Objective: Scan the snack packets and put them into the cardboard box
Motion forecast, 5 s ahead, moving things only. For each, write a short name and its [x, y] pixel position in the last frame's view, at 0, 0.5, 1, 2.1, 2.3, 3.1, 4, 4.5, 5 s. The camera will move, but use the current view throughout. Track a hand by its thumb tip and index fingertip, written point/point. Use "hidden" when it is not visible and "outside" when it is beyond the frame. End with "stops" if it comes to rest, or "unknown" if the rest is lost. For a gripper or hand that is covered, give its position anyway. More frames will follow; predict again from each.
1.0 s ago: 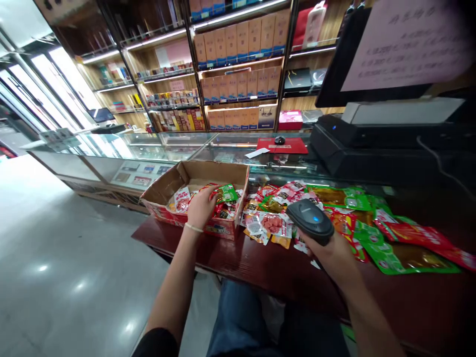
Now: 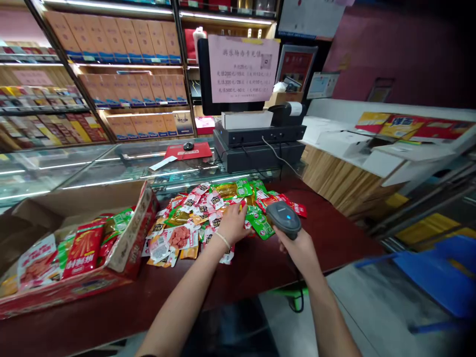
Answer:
black handheld barcode scanner: [284, 218] [280, 220] [279, 217] [223, 224] [221, 227] [194, 226] [256, 245] [255, 256] [238, 261]
red-edged orange snack packet: [239, 203] [236, 210] [235, 207] [195, 215] [195, 213] [82, 230] hidden hidden hidden
small pink and white snack packet: hidden hidden [220, 261] [220, 261] [220, 261] [220, 261] [220, 261] [221, 254] [190, 246]
left hand: [252, 231]/[247, 207] [246, 222]/[251, 213] [221, 201]/[223, 194] [180, 210]/[180, 207] [179, 210]/[179, 208] [66, 231]/[68, 217] [214, 254]/[215, 246] [221, 265]/[221, 258] [184, 244]/[188, 237]
right hand: [274, 228]/[280, 237] [271, 229]/[277, 236] [268, 228]/[275, 236] [215, 237]/[222, 221] [213, 241]/[217, 231] [181, 244]/[190, 235] [246, 260]/[256, 272] [247, 272]/[253, 275] [229, 278]/[236, 262]

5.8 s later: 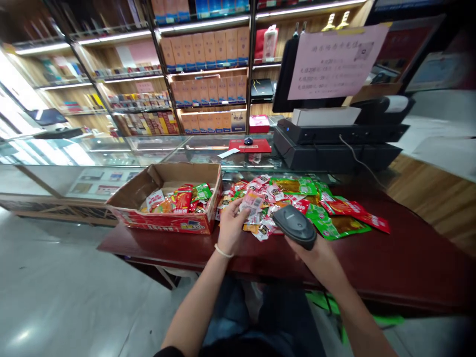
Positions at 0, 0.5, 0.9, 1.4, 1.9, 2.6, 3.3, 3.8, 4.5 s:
black handheld barcode scanner: [295, 226] [262, 207] [284, 206] [309, 209] [302, 182] [278, 200] [278, 195] [267, 194] [292, 159]
small pink and white snack packet: [251, 206] [197, 200] hidden hidden hidden hidden hidden hidden hidden
small pink and white snack packet: hidden hidden hidden [265, 198] [265, 190] [252, 187] [241, 169] hidden hidden
left hand: [250, 208]/[247, 198] [191, 193]/[196, 183] [216, 191]/[219, 184] [265, 205]/[269, 198] [270, 201]/[274, 199] [254, 189]/[252, 187] [236, 175]/[240, 168] [205, 191]/[205, 181] [258, 177]/[258, 173]
right hand: [286, 236]/[286, 229] [254, 217]/[257, 212] [274, 217]/[277, 219] [297, 217]/[300, 224] [293, 190]/[298, 197] [275, 209]/[275, 200] [271, 203]/[272, 203] [261, 204]/[263, 199] [286, 169]/[289, 170]

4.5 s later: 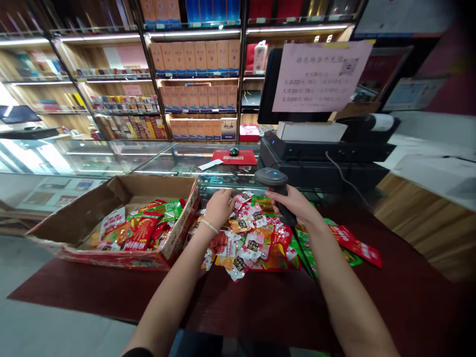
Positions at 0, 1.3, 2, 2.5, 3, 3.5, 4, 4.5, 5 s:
black handheld barcode scanner: [272, 181] [258, 191] [249, 197] [244, 194] [229, 204] [265, 190] [269, 187] [260, 192] [260, 192]
small pink and white snack packet: [239, 201] [220, 181] [217, 189] [193, 164] hidden hidden hidden hidden hidden
small pink and white snack packet: hidden hidden hidden hidden hidden [240, 204] [239, 202] [227, 190] [227, 188]
left hand: [237, 199]/[237, 193] [225, 183]/[221, 180] [211, 184]/[214, 181] [194, 168]/[191, 164] [161, 207]/[158, 189] [242, 217]/[241, 209] [240, 211]/[239, 209] [228, 188]/[226, 185] [230, 191]/[228, 185]
right hand: [265, 194]/[270, 194] [249, 202]/[258, 207] [242, 209]/[247, 208] [235, 206]/[245, 217] [221, 218]/[230, 223] [259, 202]/[268, 208] [263, 199]/[271, 205] [254, 202]/[260, 200] [255, 203]/[261, 206]

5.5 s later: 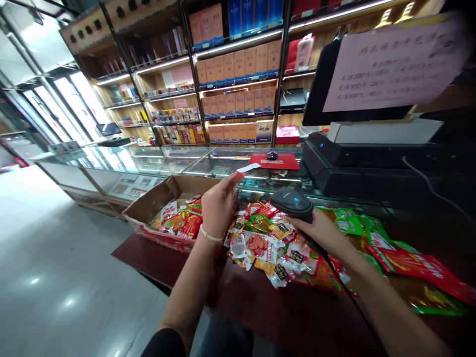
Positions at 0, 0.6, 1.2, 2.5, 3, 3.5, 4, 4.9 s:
black handheld barcode scanner: [292, 204] [291, 205] [328, 198] [298, 207] [302, 204] [265, 203] [323, 203] [351, 205]
small yellow and white snack packet: [282, 230] [282, 230] [288, 231] [258, 188] [248, 170] [213, 212] hidden hidden
small pink and white snack packet: hidden hidden hidden hidden hidden hidden [286, 216] [298, 214]
left hand: [234, 186]/[238, 174] [233, 198]/[237, 192] [294, 243]/[288, 227] [257, 185]/[256, 181] [247, 172]/[240, 166] [207, 201]/[210, 186] [269, 204]/[273, 199] [299, 219]/[304, 218]
right hand: [284, 218]/[297, 224] [283, 218]/[296, 225] [320, 210]/[335, 221] [292, 219]/[293, 215] [291, 216]/[300, 222] [257, 214]/[266, 218] [311, 214]/[321, 223] [336, 214]/[346, 230]

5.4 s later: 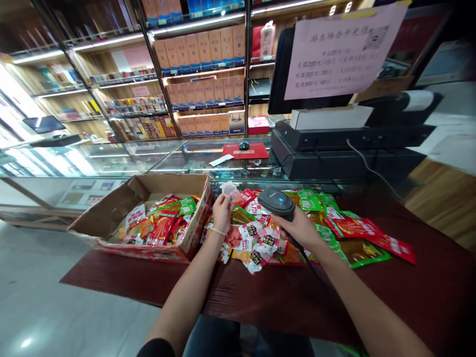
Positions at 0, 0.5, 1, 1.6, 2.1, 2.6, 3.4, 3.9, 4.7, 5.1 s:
black handheld barcode scanner: [277, 204] [264, 213] [267, 209] [258, 215] [302, 239] [298, 247] [270, 250] [271, 237] [243, 226] [269, 235]
small pink and white snack packet: [231, 193] [227, 196] [218, 186] hidden hidden hidden hidden hidden hidden hidden
small pink and white snack packet: hidden hidden hidden hidden [254, 233] [243, 220] [230, 215] [219, 211] hidden hidden
left hand: [233, 196]/[231, 197] [230, 197]/[226, 197] [220, 189]/[216, 182] [174, 206]/[180, 194] [256, 236]/[258, 219] [238, 220]/[242, 220] unknown
right hand: [270, 216]/[273, 211] [260, 227]/[260, 215] [259, 223]/[269, 230] [251, 228]/[261, 236] [292, 251]/[301, 263] [288, 265]/[293, 262] [265, 267]/[265, 245] [262, 254]/[266, 242] [235, 244]/[240, 234] [261, 253]/[261, 236]

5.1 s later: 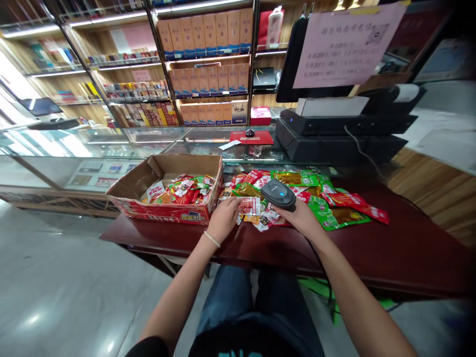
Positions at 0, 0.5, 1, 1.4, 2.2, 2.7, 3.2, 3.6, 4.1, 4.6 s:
black handheld barcode scanner: [279, 195] [275, 200] [277, 200] [284, 198] [281, 204] [286, 199] [255, 191] [266, 189] [309, 195] [315, 197]
small clear and white snack packet: [239, 215] [239, 215] [234, 209] [250, 206] [246, 188] [252, 180] [186, 182] hidden hidden hidden
left hand: [240, 209]/[245, 201] [239, 218]/[245, 211] [237, 217]/[241, 210] [245, 210]/[245, 197] [244, 185]/[243, 184] [252, 181]/[251, 178] [179, 181]/[181, 168] [190, 177]/[193, 172] [270, 197]/[272, 191] [279, 208]/[281, 205]
right hand: [273, 207]/[272, 198] [270, 212]/[270, 206] [273, 212]/[272, 205] [277, 210]/[278, 206] [277, 214]/[277, 200] [280, 209]/[281, 205] [250, 202]/[252, 196] [261, 201]/[263, 200] [301, 206]/[306, 209] [308, 207]/[315, 212]

